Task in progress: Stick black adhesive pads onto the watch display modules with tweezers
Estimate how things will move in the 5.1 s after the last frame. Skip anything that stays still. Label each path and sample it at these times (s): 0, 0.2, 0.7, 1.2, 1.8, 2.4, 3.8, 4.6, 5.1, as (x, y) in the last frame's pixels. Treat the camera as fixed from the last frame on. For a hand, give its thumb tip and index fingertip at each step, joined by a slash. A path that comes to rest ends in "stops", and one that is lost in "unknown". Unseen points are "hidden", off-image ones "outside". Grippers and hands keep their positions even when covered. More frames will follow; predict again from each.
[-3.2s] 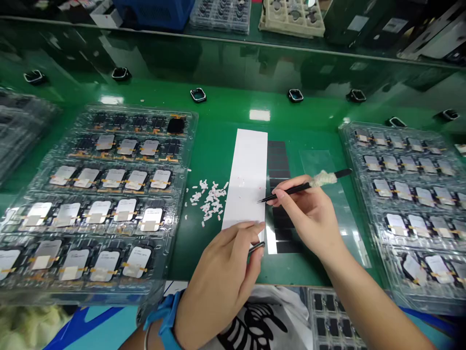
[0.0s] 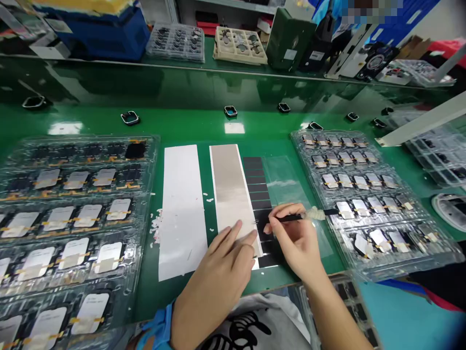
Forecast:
black tweezers with taped grip: (300, 217) (297, 216) (297, 215) (308, 240) (298, 241) (325, 232) (345, 288) (321, 278) (318, 273)
watch display module: hidden hidden hidden (232, 241) (230, 239) (231, 246) (246, 251) (242, 240) (242, 237)
small beige adhesive patch: hidden hidden (250, 230) (238, 239) (234, 243) hidden hidden hidden hidden
left hand: (249, 260)/(252, 264) (249, 259)/(252, 265) (249, 258)/(251, 262) (226, 233)/(230, 235) (225, 232)/(231, 232) (240, 236)/(231, 236) (251, 251)/(266, 229) (247, 245)/(249, 206) (243, 243)/(248, 206)
right hand: (274, 217)/(276, 220) (271, 217)/(275, 218) (275, 217)/(281, 217) (282, 236)/(296, 238) (272, 235)/(284, 237) (295, 227)/(306, 228) (291, 271)/(327, 281) (269, 259)/(299, 266) (270, 254)/(295, 259)

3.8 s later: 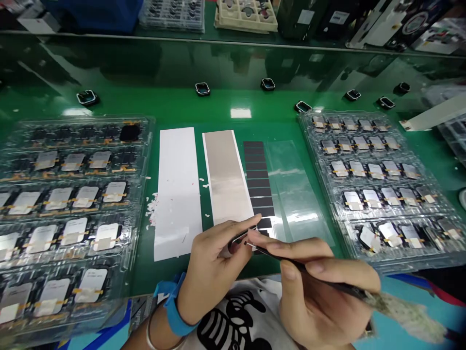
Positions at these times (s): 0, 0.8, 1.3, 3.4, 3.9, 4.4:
black tweezers with taped grip: (342, 287) (314, 274) (312, 268) hidden (302, 232) (238, 268)
watch display module: (240, 238) (236, 227) (237, 223) hidden (125, 159) (125, 159)
watch display module: (130, 131) (130, 131) (130, 131) (129, 128) (132, 191) (193, 237)
left hand: (245, 238)/(261, 216) (239, 232)/(243, 192) (235, 230)/(242, 192) (135, 128)/(126, 123) (149, 178)/(162, 179) (208, 228)/(216, 226)
right hand: (283, 262)/(320, 278) (261, 248)/(290, 259) (263, 243)/(287, 251) unknown

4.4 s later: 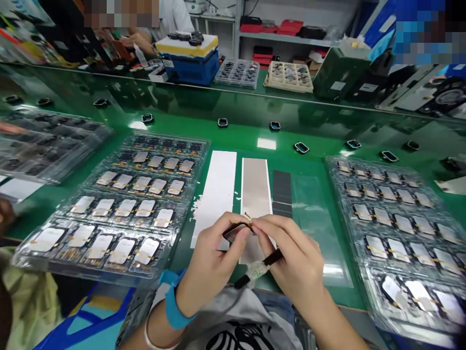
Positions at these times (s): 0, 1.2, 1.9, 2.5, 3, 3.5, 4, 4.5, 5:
black tweezers with taped grip: (268, 262) (264, 203) (263, 217) (329, 214) (307, 235) (309, 236) (312, 236) (317, 251) (314, 251)
watch display module: (237, 229) (220, 215) (224, 215) (243, 230) (267, 262) (265, 258) (264, 255) (258, 224) (257, 224)
left hand: (247, 227)/(252, 228) (229, 218)/(229, 219) (228, 214)/(229, 218) (245, 237)/(250, 234) (263, 267)/(271, 271) (262, 264)/(272, 264) (263, 262)/(272, 261) (251, 222)/(255, 224) (252, 222)/(255, 225)
right hand: (261, 231)/(252, 223) (231, 213)/(235, 222) (232, 215)/(235, 221) (307, 208)/(284, 220) (281, 233)/(278, 233) (281, 232)/(279, 232) (289, 231)/(291, 233) (289, 240)/(298, 243) (286, 241)/(298, 241)

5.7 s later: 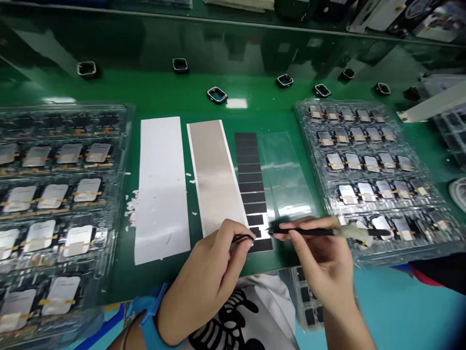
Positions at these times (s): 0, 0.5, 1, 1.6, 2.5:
black tweezers with taped grip: (328, 231) (317, 231) (336, 232) (311, 273) (307, 266)
watch display module: (242, 238) (245, 236) (242, 238) (228, 225) (229, 222)
small black adhesive pad: (262, 232) (262, 231) (274, 223) (223, 233) hidden
left hand: (246, 239)/(251, 241) (250, 237)/(254, 235) (251, 237)/(256, 232) (232, 234)/(239, 191) (229, 231)/(238, 189)
right hand: (292, 230)/(299, 229) (285, 232)/(287, 230) (300, 231)/(313, 231) (259, 249)/(284, 258) (257, 245)/(281, 247)

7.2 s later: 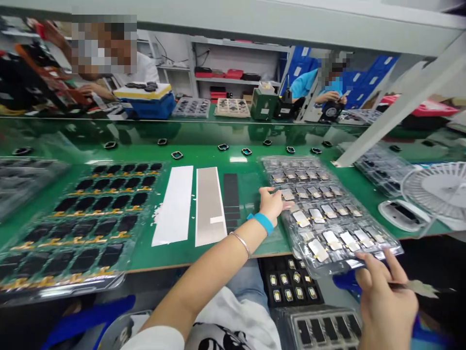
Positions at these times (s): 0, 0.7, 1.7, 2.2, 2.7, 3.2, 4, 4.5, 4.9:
black tweezers with taped grip: (408, 286) (368, 266) hidden hidden hidden (197, 220) (195, 225) (193, 226) (202, 202)
clear tray of silver-backed modules: (320, 206) (316, 201) (309, 195) (244, 174) stops
watch display module: (110, 256) (110, 256) (110, 256) (94, 263) (126, 241) (181, 215) (180, 219) stops
right hand: (359, 255)/(384, 246) (349, 243)/(365, 242) unknown

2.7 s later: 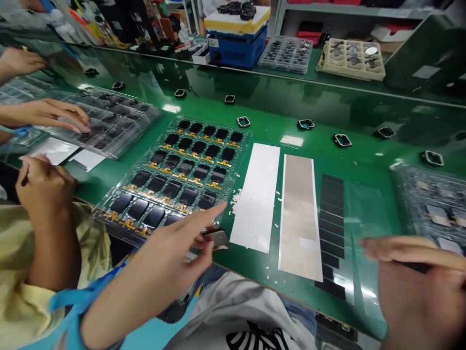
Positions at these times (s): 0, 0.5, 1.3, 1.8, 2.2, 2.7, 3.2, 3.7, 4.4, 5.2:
black tweezers with taped grip: hidden (317, 267) (303, 264) (299, 262) (297, 213) (321, 216) (321, 231) (319, 231) (355, 250) (358, 251)
watch display module: (215, 238) (276, 230) (271, 231) (269, 231) (262, 224) (267, 226) (269, 227) (271, 228) (298, 276) (298, 275)
left hand: (209, 240)/(228, 209) (285, 228)/(287, 230) (283, 230)/(288, 234) (281, 232)/(287, 232) (273, 221)/(273, 225) (271, 223)/(267, 225) (270, 222)/(270, 226) (277, 225)/(270, 225) (291, 274)/(305, 276) (291, 274)/(308, 262)
right hand: (433, 254)/(382, 254) (303, 235)/(297, 230) (295, 235)/(288, 220) (292, 236)/(287, 222) (288, 214)/(285, 216) (281, 220)/(280, 232) (279, 222)/(279, 228) (279, 223)/(279, 230) (323, 242)/(322, 242) (327, 243)/(331, 245)

